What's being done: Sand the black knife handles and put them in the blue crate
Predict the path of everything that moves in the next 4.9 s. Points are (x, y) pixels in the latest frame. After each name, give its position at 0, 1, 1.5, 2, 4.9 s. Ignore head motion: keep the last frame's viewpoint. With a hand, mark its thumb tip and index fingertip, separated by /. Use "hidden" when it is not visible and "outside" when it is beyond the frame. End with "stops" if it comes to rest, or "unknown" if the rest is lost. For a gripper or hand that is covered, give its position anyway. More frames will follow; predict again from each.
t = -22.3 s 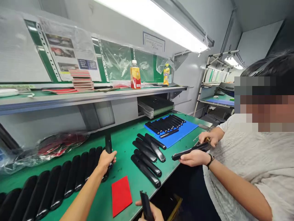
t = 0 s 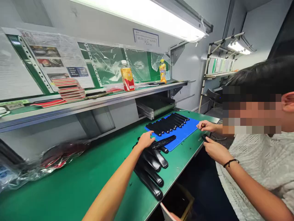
red sanding pad: (167, 214) (185, 200) (148, 149) (140, 146) outside
black knife handle: (148, 181) (148, 181) (122, 188) hidden outside
black knife handle: (151, 173) (151, 173) (132, 184) hidden (67, 196)
black knife handle: (152, 161) (150, 160) (131, 168) (130, 174) (130, 174)
black knife handle: (159, 157) (157, 153) (141, 159) (138, 161) (102, 181)
left hand: (155, 137)/(154, 133) (166, 153)/(164, 146) (149, 164)/(148, 157) unknown
right hand: (183, 182)/(182, 175) (196, 148)/(193, 146) (150, 153)/(152, 145) (140, 149)/(145, 144) outside

